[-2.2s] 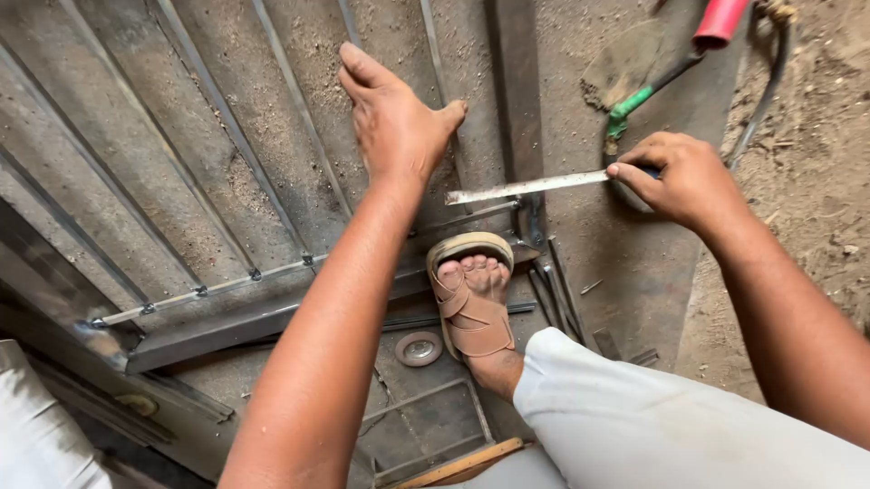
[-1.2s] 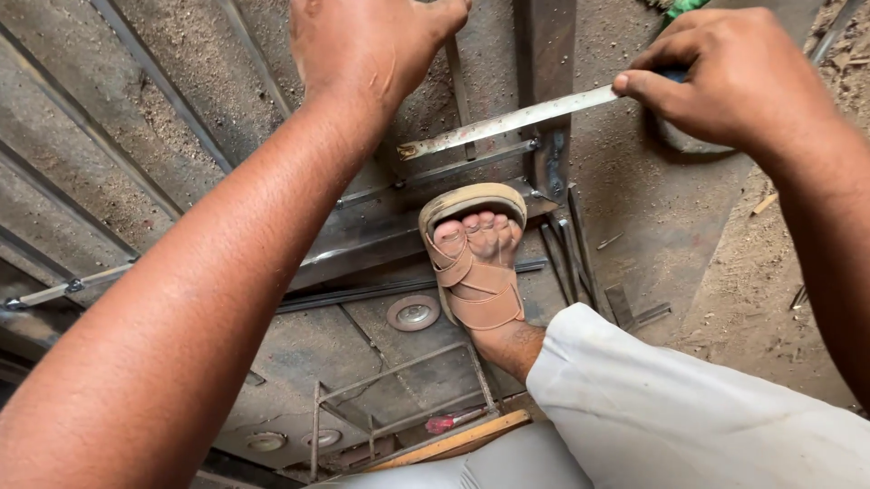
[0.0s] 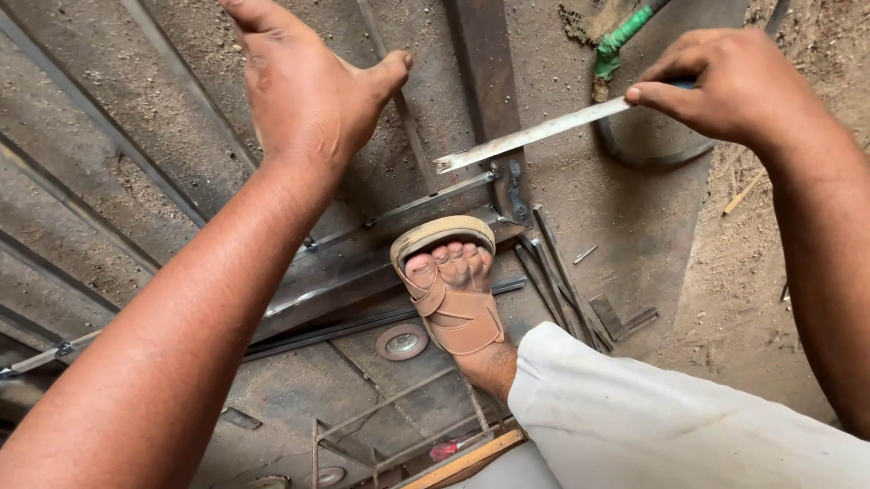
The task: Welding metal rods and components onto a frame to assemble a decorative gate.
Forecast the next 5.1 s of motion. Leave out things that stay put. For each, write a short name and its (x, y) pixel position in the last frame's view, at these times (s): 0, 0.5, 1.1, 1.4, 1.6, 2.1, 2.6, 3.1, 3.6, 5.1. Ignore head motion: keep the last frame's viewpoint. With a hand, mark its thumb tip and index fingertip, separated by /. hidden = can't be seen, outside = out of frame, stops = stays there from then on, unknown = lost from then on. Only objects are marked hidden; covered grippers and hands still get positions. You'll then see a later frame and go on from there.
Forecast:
blue tape measure: (677, 86) (673, 78) (590, 212) (590, 212) (590, 212) (590, 212) hidden hidden hidden hidden
red welding electrode holder: outside outside outside outside outside (616, 260) (566, 275) (558, 276) (554, 272) (559, 268)
right hand: (634, 99)/(652, 86) (633, 95)/(654, 81) outside outside outside (587, 305)/(607, 217) (557, 306)/(554, 238) (546, 308)/(544, 236) stops

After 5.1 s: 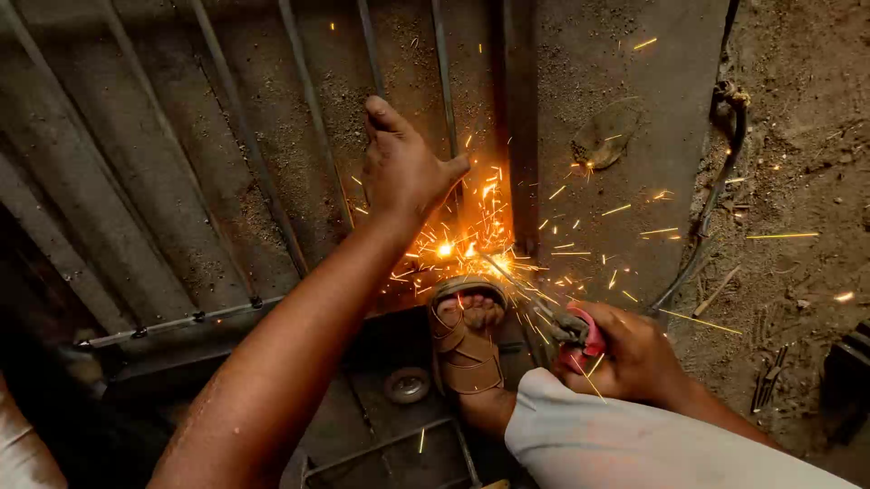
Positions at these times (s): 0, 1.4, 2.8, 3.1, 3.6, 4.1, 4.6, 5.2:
right hand: (565, 368)/(571, 304) (558, 366)/(566, 304) (550, 365)/(558, 301) (547, 368)/(556, 302) (549, 369)/(558, 304) (547, 367)/(556, 302) (549, 366)/(560, 300) (552, 359)/(565, 303)

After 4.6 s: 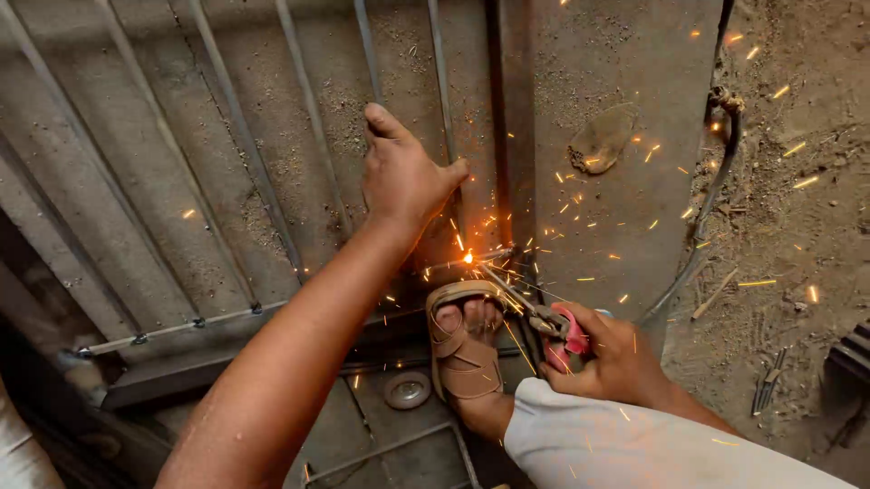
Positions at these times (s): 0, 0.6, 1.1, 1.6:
red welding electrode holder: (565, 337) (576, 335) (653, 265) (656, 176)
left hand: (464, 162)/(361, 100) (464, 163)/(362, 100) (465, 159)/(376, 107) (465, 155)/(377, 116)
right hand: (548, 369)/(558, 303) (551, 362)/(564, 306) (625, 269)/(686, 237) (672, 167)/(687, 132)

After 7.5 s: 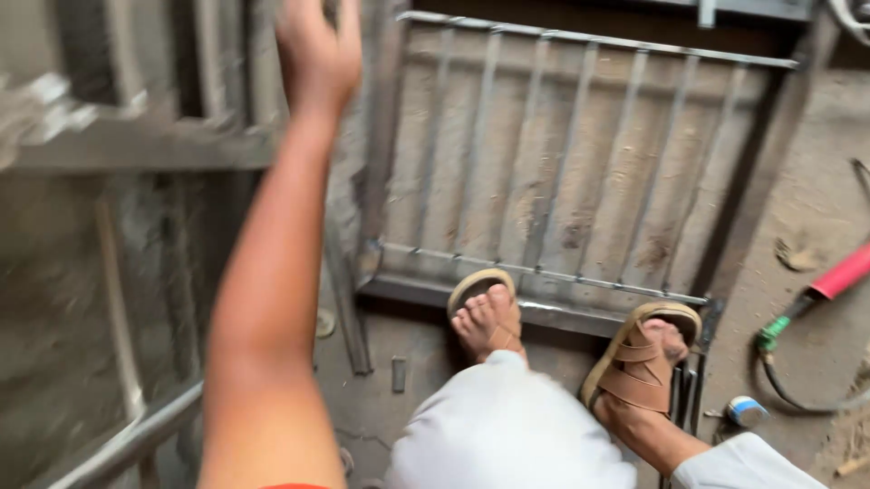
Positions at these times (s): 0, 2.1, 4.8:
left hand: outside outside (574, 272)/(563, 269)
right hand: (654, 412)/(660, 387) outside unknown

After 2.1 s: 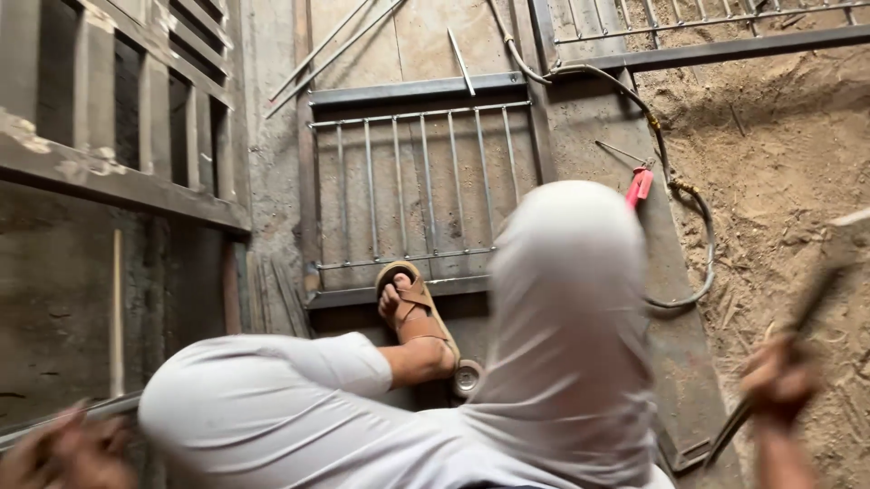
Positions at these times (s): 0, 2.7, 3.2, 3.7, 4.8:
thin steel rod: (782, 356) hidden (704, 243) (494, 239) (494, 220)
left hand: (242, 466)/(234, 447) (434, 229)/(431, 232) (646, 292)/(646, 276) (499, 261)/(488, 257) (504, 242)/(497, 241)

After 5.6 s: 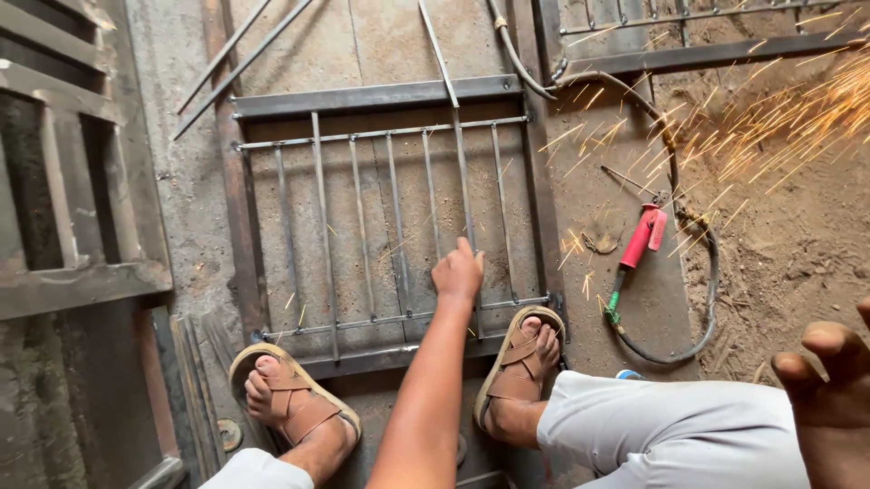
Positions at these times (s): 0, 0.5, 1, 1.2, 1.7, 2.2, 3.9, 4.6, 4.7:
thin steel rod: (325, 236) (325, 236) (325, 236) (325, 236) (330, 244) (319, 241) (328, 256) (353, 243) (369, 255)
thin steel rod: (468, 223) (467, 224) (466, 248) stops
left hand: (483, 252)/(463, 250) (472, 258)/(465, 252) (343, 268)/(334, 276) (312, 304)/(310, 310) (337, 310)/(333, 313) (341, 308)/(338, 312) (336, 290)/(329, 293) (335, 303)/(329, 299) (337, 305)/(332, 300)
right hand: outside outside/(863, 331) outside outside/(845, 306) outside/(836, 311) outside/(814, 320) (842, 379)/(797, 358) (828, 370)/(783, 357) (842, 372)/(794, 354)

